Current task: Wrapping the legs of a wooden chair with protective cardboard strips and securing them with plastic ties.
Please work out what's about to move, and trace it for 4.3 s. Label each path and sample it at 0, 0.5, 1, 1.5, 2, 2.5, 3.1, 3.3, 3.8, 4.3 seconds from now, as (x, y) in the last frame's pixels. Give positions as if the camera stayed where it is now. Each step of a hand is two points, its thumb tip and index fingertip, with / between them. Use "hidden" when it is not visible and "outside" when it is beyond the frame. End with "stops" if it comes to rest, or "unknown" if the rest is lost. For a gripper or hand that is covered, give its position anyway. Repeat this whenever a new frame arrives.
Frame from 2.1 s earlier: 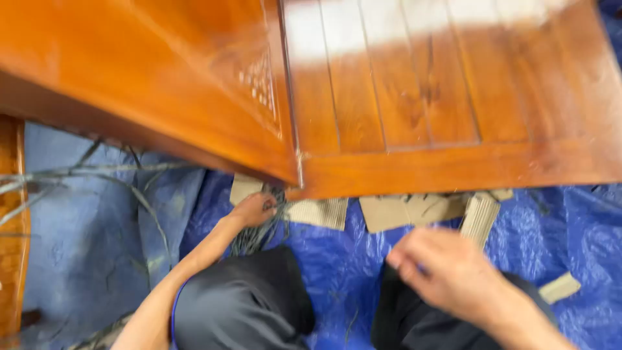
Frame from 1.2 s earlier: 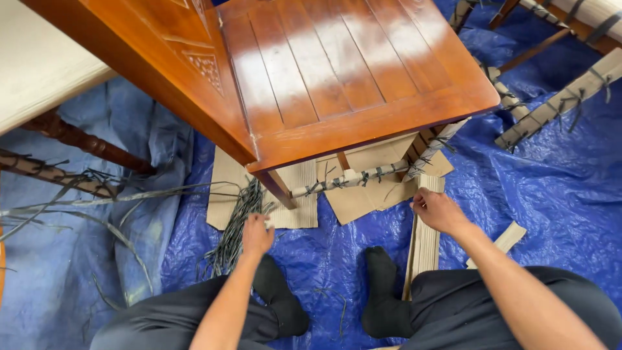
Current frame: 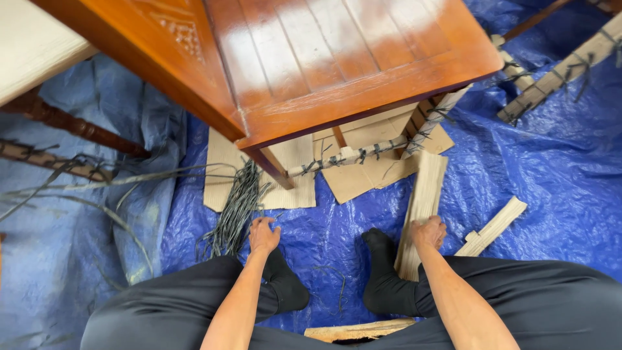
corrugated cardboard strip: (423, 212) (422, 207) (427, 194) (295, 213) (225, 168) (217, 145) (210, 140) (212, 140) (213, 141) (226, 149)
left hand: (279, 229)/(273, 220) (280, 231)/(275, 224) (294, 216)/(291, 208) (321, 203)/(324, 193) (277, 164)/(254, 150) (274, 142)/(258, 126) (250, 173)/(244, 168) (265, 192)/(262, 185) (265, 207)/(259, 205) (257, 200)/(255, 203)
right hand: (415, 220)/(431, 215) (422, 216)/(430, 215) (424, 198)/(420, 198) (338, 221)/(328, 229) (293, 164)/(297, 162) (292, 148)/(300, 142) (274, 145)/(295, 136) (273, 146)/(294, 133) (273, 149)/(294, 130) (275, 151)/(295, 132)

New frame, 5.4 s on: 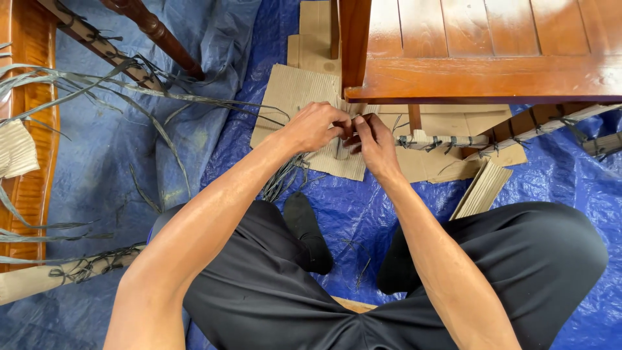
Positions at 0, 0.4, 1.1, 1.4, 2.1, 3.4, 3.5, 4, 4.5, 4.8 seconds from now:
dark grey plastic tie: (350, 126) (351, 133) (367, 114) (343, 113) (335, 105) (345, 128) (351, 130) (353, 127) (352, 127) (345, 121)
left hand: (339, 130)/(345, 129) (343, 134)/(351, 127) (352, 113)/(333, 89) (350, 115)/(330, 86) (320, 96)/(334, 46) (338, 119)/(341, 128) (344, 121)/(348, 127) (350, 115)/(345, 131) (349, 118)/(347, 129) (342, 119)/(341, 129)
right hand: (361, 117)/(353, 125) (353, 131)/(353, 139) (389, 102)/(385, 96) (356, 118)/(353, 103) (336, 112)/(346, 112) (354, 128)/(357, 131) (361, 129)/(362, 132) (360, 136)/(360, 138) (361, 133)/(359, 128) (352, 127)/(349, 115)

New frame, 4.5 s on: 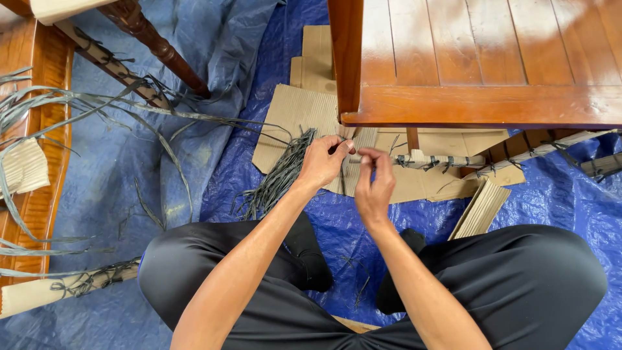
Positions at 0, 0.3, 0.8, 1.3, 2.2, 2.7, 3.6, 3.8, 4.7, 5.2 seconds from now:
dark grey plastic tie: (354, 152) (347, 146) (341, 150) (338, 144) (342, 138) (351, 139) (343, 139) (344, 140) (347, 138) (347, 145)
left hand: (350, 142)/(348, 153) (344, 143)/(343, 152) (330, 149)/(333, 163) (355, 167)/(347, 176) (334, 144)/(335, 134) (347, 137)/(350, 150) (311, 129)/(313, 132) (312, 128)/(315, 131) (338, 138)/(334, 138) (340, 138)/(344, 142)
right hand: (363, 158)/(360, 153) (353, 152)/(351, 140) (349, 148)/(350, 142) (341, 145)/(340, 138) (350, 151)/(343, 142) (350, 146)/(351, 144) (364, 145)/(368, 139) (350, 145)/(360, 135) (356, 142)/(356, 143) (346, 156)/(339, 159)

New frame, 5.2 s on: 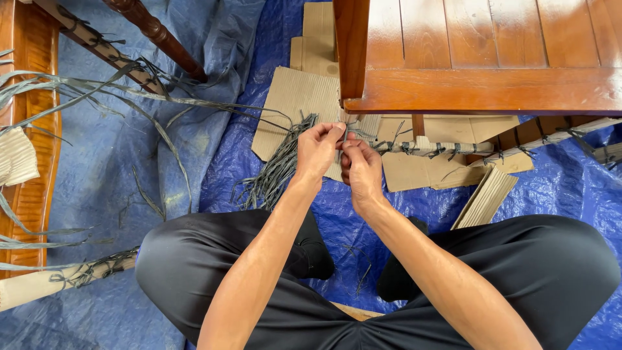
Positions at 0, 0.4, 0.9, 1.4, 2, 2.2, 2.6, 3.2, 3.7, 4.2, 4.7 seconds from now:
dark grey plastic tie: hidden hidden hidden hidden hidden hidden hidden hidden (281, 178) (320, 150) (328, 160)
left hand: (341, 125)/(346, 130) (342, 127)/(345, 133) (342, 132)/(338, 130) (346, 136)/(343, 125) (341, 127)/(337, 126) (338, 124)/(335, 124) (321, 116)/(319, 112) (282, 197)/(284, 194) (281, 179)/(277, 176) (318, 157)/(317, 156) (330, 156)/(331, 156)
right hand: (347, 145)/(341, 149) (347, 136)/(346, 141) (354, 134)/(350, 136) (355, 127)/(351, 139) (358, 127)/(354, 138) (360, 128)/(356, 138) (368, 129)/(361, 137) (357, 178)/(353, 183) (352, 182)/(348, 186) (343, 180)/(336, 179) (332, 179)/(327, 174)

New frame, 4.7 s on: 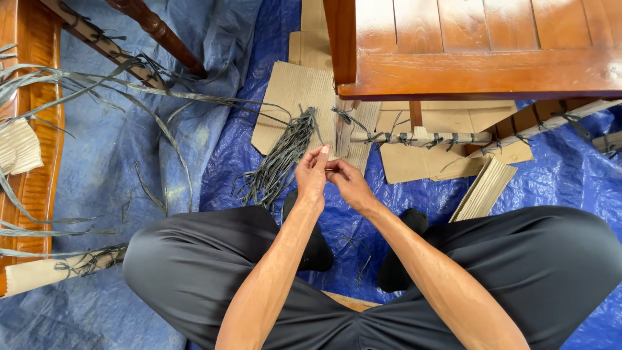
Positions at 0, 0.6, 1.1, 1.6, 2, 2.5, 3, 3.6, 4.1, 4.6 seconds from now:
dark grey plastic tie: (324, 154) (341, 118) (341, 105) (334, 129) (337, 132) (337, 135) (338, 134) (338, 127) (343, 128) (344, 121)
left hand: (326, 149)/(327, 149) (318, 118)/(315, 99) (325, 105)/(326, 102) (323, 120)/(323, 118) (324, 134)/(324, 132) (335, 143)/(332, 141) (341, 138)/(338, 136) (334, 126)/(332, 124) (338, 125)/(341, 129) (313, 115)/(312, 116)
right hand: (328, 172)/(323, 167) (381, 108)/(374, 110) (361, 104)/(359, 104) (349, 146)/(345, 142) (353, 138)/(349, 128) (341, 137)/(343, 126) (342, 140)/(338, 125) (345, 136)/(343, 129) (347, 137)/(350, 133) (361, 129)/(363, 131)

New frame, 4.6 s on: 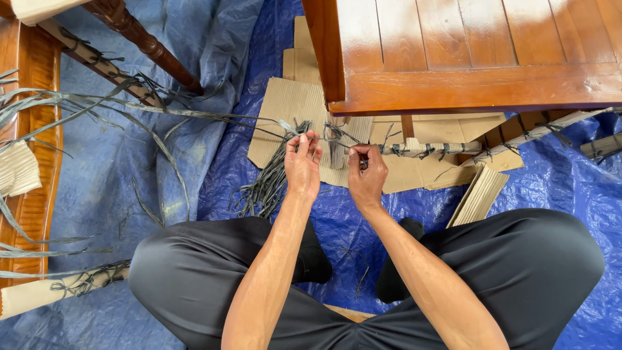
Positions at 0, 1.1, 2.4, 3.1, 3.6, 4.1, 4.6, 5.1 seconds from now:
left hand: (304, 137)/(303, 137) (320, 133)/(316, 130) (330, 148)/(329, 148) (329, 150)/(328, 143) (321, 143)/(318, 141) (314, 140)/(311, 138) (296, 203)/(295, 195) (298, 209)/(289, 197)
right hand: (351, 149)/(353, 152) (342, 149)/(341, 152) (340, 148)/(338, 150) (337, 144)/(332, 151) (344, 143)/(336, 152) (350, 144)/(344, 148) (360, 176)/(357, 177) (355, 181)/(352, 183)

